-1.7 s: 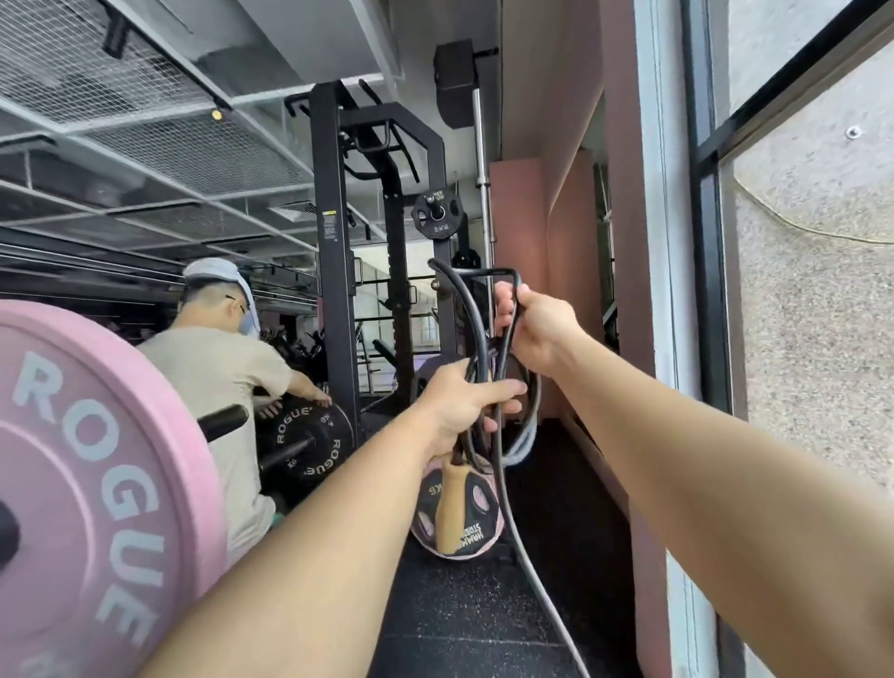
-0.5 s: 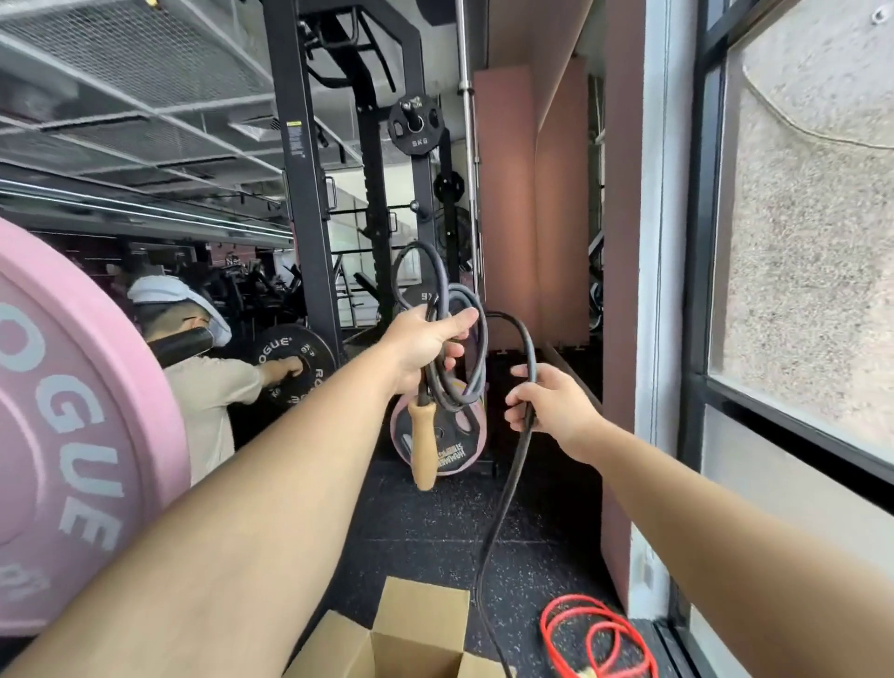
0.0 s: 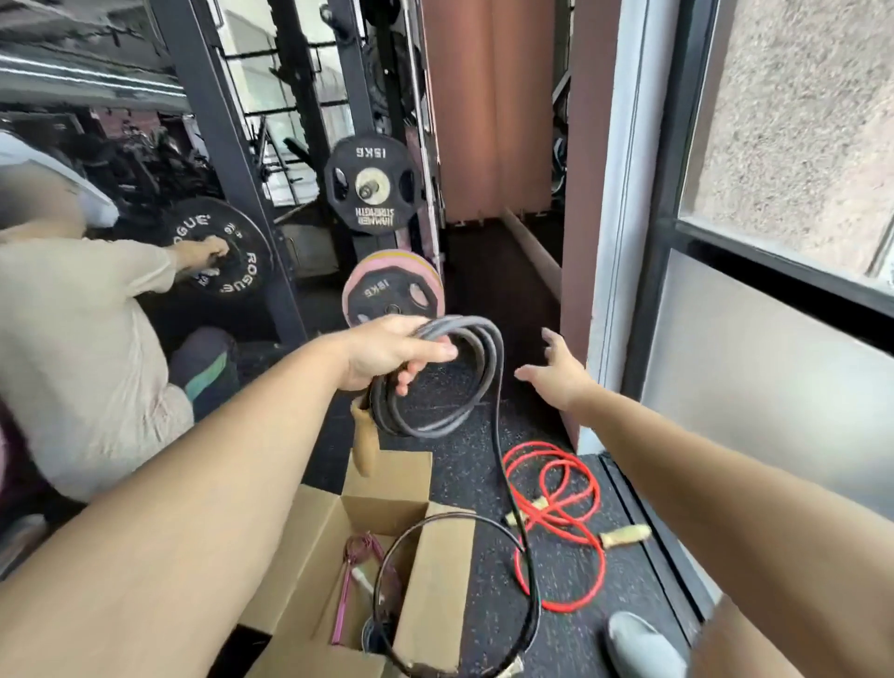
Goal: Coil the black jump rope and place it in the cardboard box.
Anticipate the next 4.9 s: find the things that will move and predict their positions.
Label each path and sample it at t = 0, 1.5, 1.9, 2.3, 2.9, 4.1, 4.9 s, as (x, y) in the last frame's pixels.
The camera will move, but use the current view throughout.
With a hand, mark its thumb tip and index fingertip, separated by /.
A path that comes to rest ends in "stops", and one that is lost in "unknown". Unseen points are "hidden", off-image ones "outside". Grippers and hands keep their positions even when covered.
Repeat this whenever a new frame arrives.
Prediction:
black jump rope with wooden handles: (454, 405) (468, 408) (465, 423) (461, 429) (503, 495) (486, 466) (441, 412)
left hand: (453, 363)/(447, 360) (415, 352)/(421, 366) (448, 367)/(457, 390) (445, 375)/(447, 393) (489, 422)/(484, 453) (460, 395)/(445, 416) (416, 360)/(415, 383)
right hand: (515, 372)/(541, 333) (507, 421)/(499, 422) (501, 458)/(487, 450) (479, 475)/(474, 467) (469, 493)/(480, 496) (505, 410)/(516, 420) (485, 431)/(480, 438)

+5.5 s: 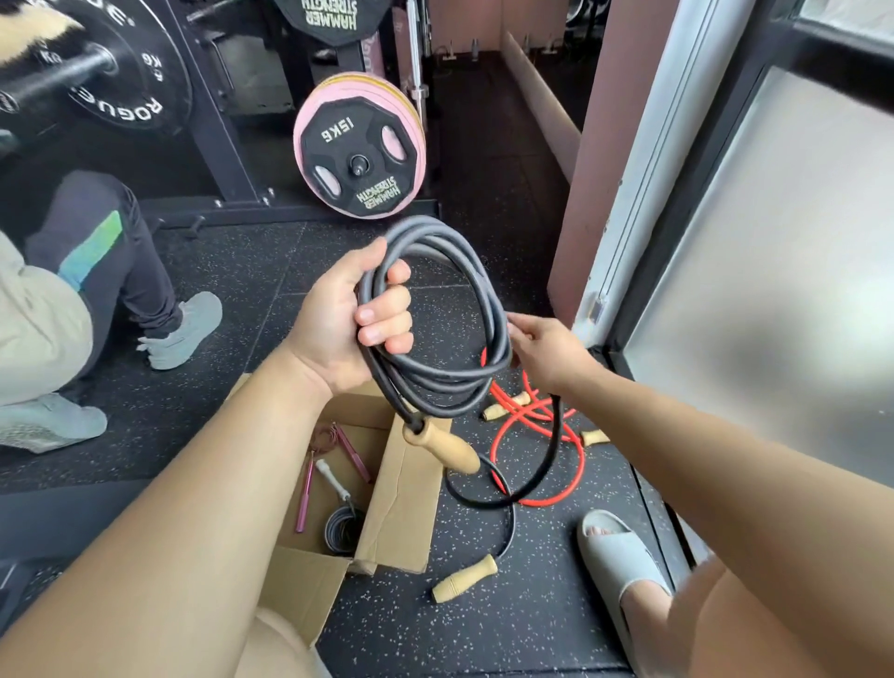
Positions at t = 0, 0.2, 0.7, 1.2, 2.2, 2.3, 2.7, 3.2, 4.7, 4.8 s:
black jump rope with wooden handles: (444, 370) (429, 330) (420, 323) (424, 328) (419, 403) (421, 411) (409, 405) (460, 426) (404, 297) (403, 296)
left hand: (387, 243)/(397, 277) (355, 229)/(370, 260) (386, 240)/(398, 282) (401, 257)/(407, 294) (465, 316)/(461, 356) (466, 336)/(470, 376) (460, 291)/(468, 372) (457, 379)/(474, 376) (343, 233)/(340, 265) (345, 234)/(345, 266)
right hand: (509, 324)/(487, 330) (468, 389)/(467, 386) (473, 390)/(480, 398) (496, 376)/(498, 378) (451, 406)/(454, 398) (449, 412)/(451, 392) (438, 387)/(446, 341) (482, 334)/(473, 357) (523, 327)/(505, 302) (514, 353)/(488, 322)

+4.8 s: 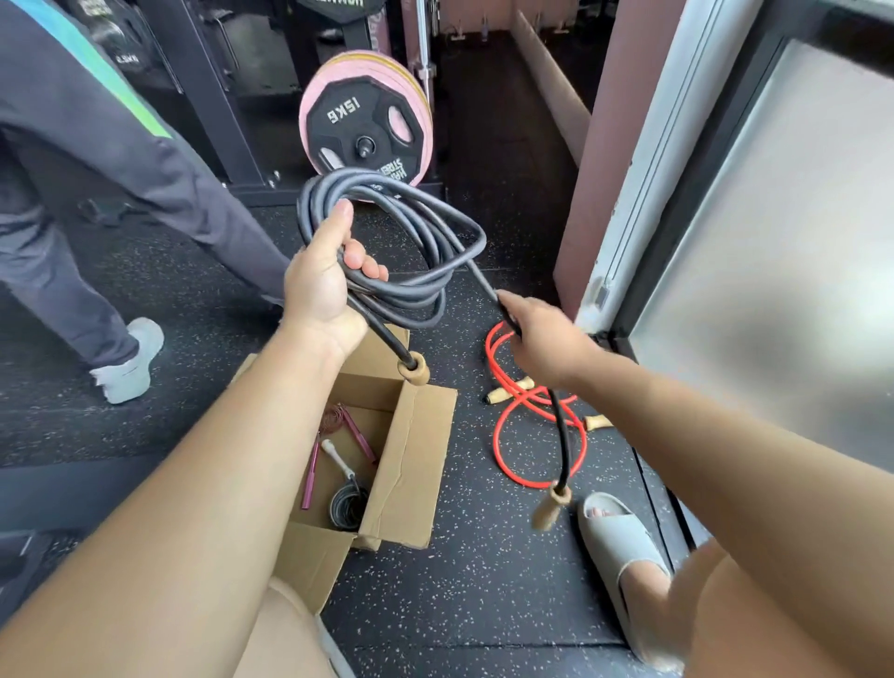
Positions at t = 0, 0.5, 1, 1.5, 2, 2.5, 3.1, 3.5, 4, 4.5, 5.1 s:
black jump rope with wooden handles: (408, 273) (361, 268) (426, 273) (475, 410) (456, 348) (462, 331) (465, 318) (470, 331) (467, 320) stops
left hand: (349, 208)/(349, 239) (302, 214)/(310, 244) (454, 266)/(443, 289) (498, 309)/(474, 366) (432, 321)/(416, 329) (430, 310)/(418, 316) (431, 294)/(423, 295) (442, 287)/(441, 290) (407, 279)/(415, 283) (402, 278)/(412, 284) (407, 277)/(432, 280)
right hand: (518, 332)/(492, 301) (484, 353)/(474, 331) (431, 371)/(439, 357) (461, 346)/(490, 304) (511, 297)/(533, 317) (503, 255)/(526, 283) (487, 297)/(518, 279) (472, 321)/(505, 278) (557, 245)/(480, 308) (560, 241)/(482, 320) (540, 276)/(540, 329)

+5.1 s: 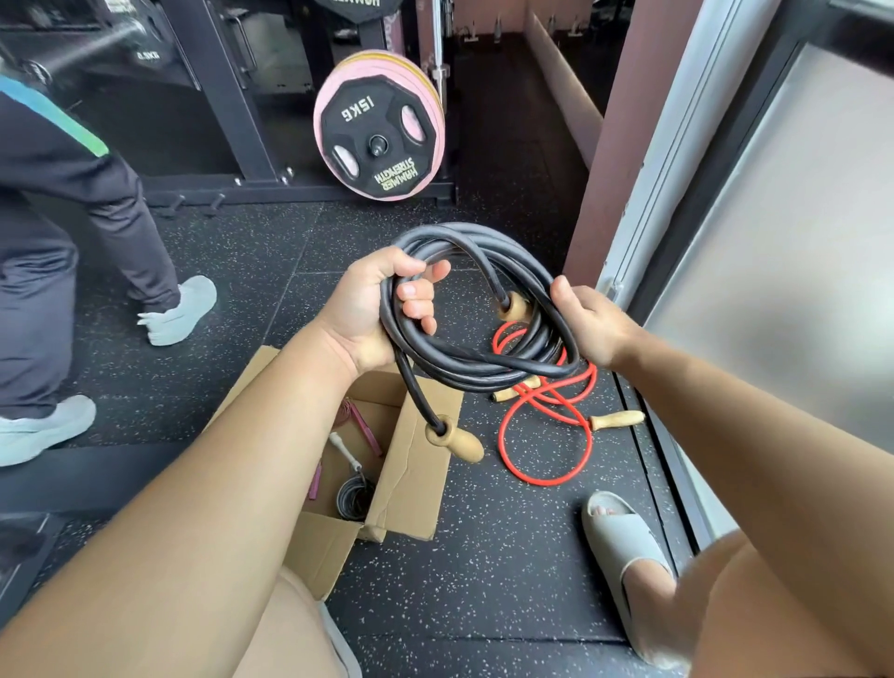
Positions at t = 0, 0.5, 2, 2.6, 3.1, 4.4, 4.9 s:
black jump rope with wooden handles: (478, 315) (463, 312) (410, 301) (462, 337) (466, 320) (419, 362) (339, 408)
left hand: (424, 269)/(448, 272) (406, 279)/(410, 273) (387, 283)/(383, 287) (452, 326)/(452, 322) (458, 319)/(453, 317) (375, 341)/(392, 336) (307, 407)/(309, 403)
right hand: (552, 271)/(550, 324) (547, 281)/(555, 335) (481, 337)/(550, 277) (470, 368)/(460, 312) (463, 334)/(514, 309) (431, 362)/(436, 367) (345, 397)/(370, 377)

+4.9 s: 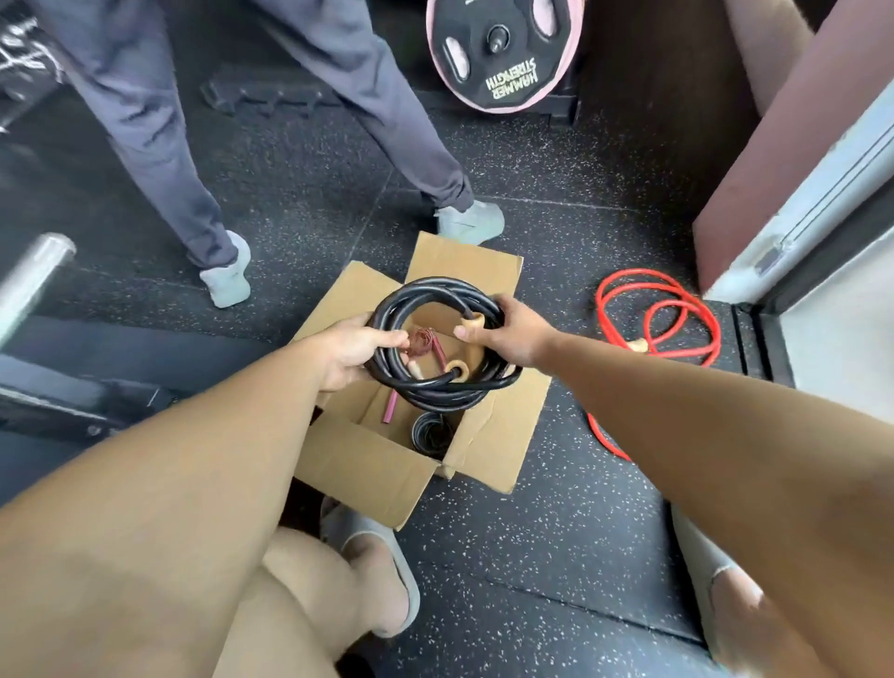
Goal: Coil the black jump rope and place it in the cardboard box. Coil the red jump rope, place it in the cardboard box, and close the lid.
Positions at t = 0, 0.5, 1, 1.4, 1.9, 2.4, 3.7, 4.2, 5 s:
black jump rope with wooden handles: (441, 344) (414, 355) (419, 397) (414, 398) (408, 395) (440, 416) stops
red jump rope with wooden handles: (652, 343) (652, 343) (652, 343) (652, 343) (652, 343) (652, 343) (659, 347) (668, 345) (744, 375)
left hand: (405, 336)/(406, 332) (392, 377)/(391, 377) (413, 428)/(365, 407) (408, 395)/(382, 390) (386, 399)/(373, 388) (477, 387)/(469, 384) (626, 348)/(614, 346) (624, 324)/(621, 303) (625, 230)/(612, 215)
right hand: (448, 332)/(473, 313) (421, 348)/(434, 326) (435, 390)/(438, 360) (428, 391)/(437, 357) (424, 384)/(438, 361) (509, 384)/(508, 363) (647, 356)/(634, 348) (661, 327)/(669, 327) (718, 246)/(716, 249)

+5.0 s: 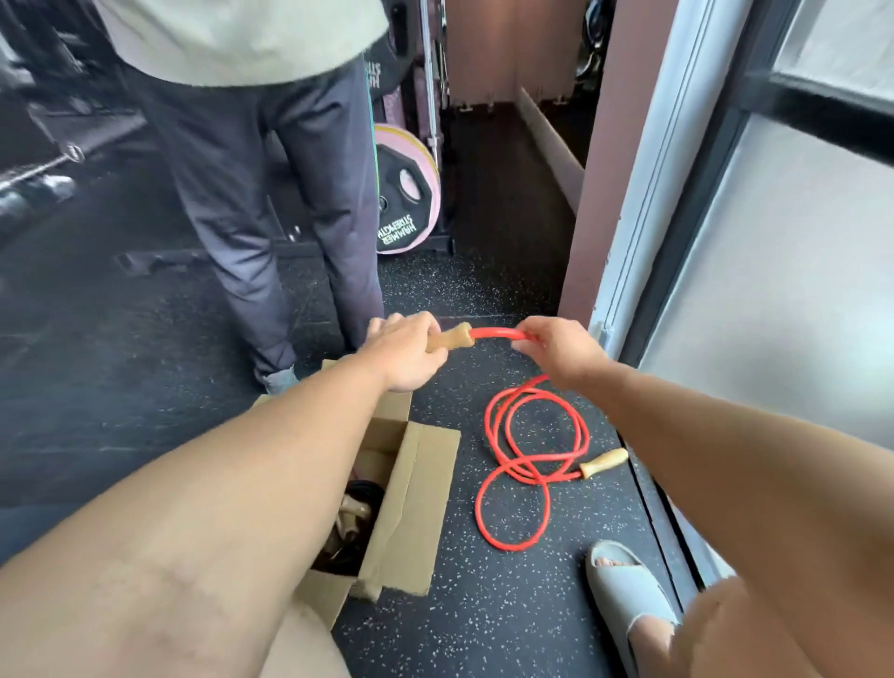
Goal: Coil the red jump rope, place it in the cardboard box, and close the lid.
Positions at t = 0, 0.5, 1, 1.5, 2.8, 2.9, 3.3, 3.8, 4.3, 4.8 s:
red jump rope with wooden handles: (531, 433) (523, 455) (513, 454) (505, 450) (510, 459) (504, 467) (500, 475) (503, 461) (511, 470) (510, 469)
left hand: (448, 343)/(442, 333) (420, 339)/(433, 345) (430, 329)/(432, 362) (402, 308)/(405, 319) (389, 337)/(414, 346) (391, 337)/(414, 340) (447, 388)/(432, 334) (420, 333)/(407, 278) (471, 360)/(462, 331) (458, 376)/(465, 363)
right hand: (516, 344)/(517, 346) (493, 370)/(502, 368) (435, 345)/(453, 344) (402, 391)/(426, 343) (474, 339)/(468, 352) (470, 342)/(467, 355) (463, 327)/(454, 337) (436, 361)/(438, 366) (459, 364)/(455, 350) (450, 385)/(447, 348)

